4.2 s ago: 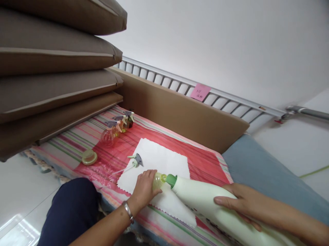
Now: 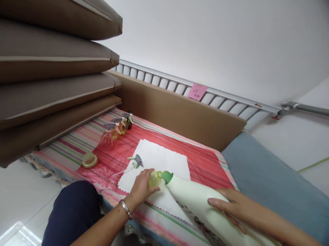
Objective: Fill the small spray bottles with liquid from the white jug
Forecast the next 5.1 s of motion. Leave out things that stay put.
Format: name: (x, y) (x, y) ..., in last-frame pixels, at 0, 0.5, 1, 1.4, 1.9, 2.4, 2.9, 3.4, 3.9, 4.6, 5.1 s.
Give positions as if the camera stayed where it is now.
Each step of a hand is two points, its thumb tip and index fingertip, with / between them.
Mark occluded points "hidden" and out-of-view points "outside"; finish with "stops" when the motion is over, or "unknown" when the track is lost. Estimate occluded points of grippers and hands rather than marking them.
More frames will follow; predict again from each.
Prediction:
white detergent jug: (214, 212) (205, 205) (200, 189) (198, 189) (201, 187) stops
small yellow spray bottle: (154, 180) (151, 178) (151, 179) (153, 181) (141, 181) (142, 184) stops
grey and green spray head: (137, 161) (137, 161) (137, 161) (137, 161) (137, 161) (136, 160) (159, 143) (176, 159) (151, 165) stops
left hand: (158, 189)/(155, 170) (155, 186)/(152, 169) (153, 184)/(151, 169) (153, 190)/(152, 170) (142, 190)/(141, 169) (143, 198)/(143, 172) (142, 194)/(142, 171) (144, 192)/(144, 171) stops
right hand: (208, 197)/(218, 210) (227, 192)/(234, 217) (215, 196)/(210, 207) (210, 201)/(204, 209) (176, 184)/(175, 184) (137, 157)/(138, 158) (158, 144)/(158, 144) (176, 160)/(173, 155) (150, 168)/(149, 167) (151, 175)/(150, 172) (152, 169)/(152, 169)

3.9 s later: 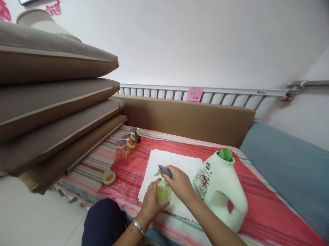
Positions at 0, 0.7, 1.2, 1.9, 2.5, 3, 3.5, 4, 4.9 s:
left hand: (166, 203)/(161, 180) (165, 203)/(160, 180) (165, 203)/(160, 180) (167, 186)/(162, 179) (167, 184)/(163, 180) (168, 186)/(163, 179) (167, 184)/(165, 178) (168, 187)/(168, 178) (168, 193)/(163, 179)
right hand: (164, 174)/(163, 174) (166, 182)/(165, 180) (166, 175)/(166, 175) (166, 174)/(167, 179) (164, 175)/(166, 180) (164, 175)/(166, 178) (164, 175)/(166, 178) (165, 175)/(167, 178) (162, 185)/(162, 177)

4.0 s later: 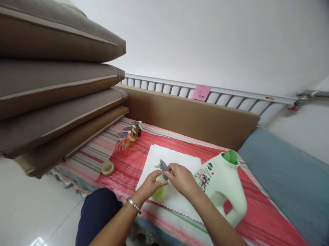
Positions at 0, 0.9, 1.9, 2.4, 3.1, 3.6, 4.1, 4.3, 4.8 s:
grey and green spray head: (164, 167) (164, 172) (167, 172) (167, 173) (167, 174) (160, 175) hidden hidden hidden
left hand: (168, 183)/(168, 175) (167, 189)/(164, 175) (166, 188)/(165, 175) (165, 187)/(164, 177) (168, 190)/(163, 175) stops
right hand: (167, 171)/(168, 174) (162, 181)/(163, 173) (162, 181)/(162, 172) (160, 180)/(162, 174) (173, 180)/(171, 164) (165, 181)/(156, 169) (164, 179)/(154, 168) (163, 180)/(155, 169) (159, 181)/(158, 170)

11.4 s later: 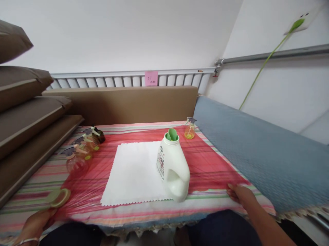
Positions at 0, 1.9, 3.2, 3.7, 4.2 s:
red plastic sheet: (152, 166) (149, 156) (149, 162) (153, 164) (153, 164)
right hand: (226, 182)/(225, 184) (217, 154)/(218, 154) (201, 140)/(203, 141) (197, 147)/(199, 143) unknown

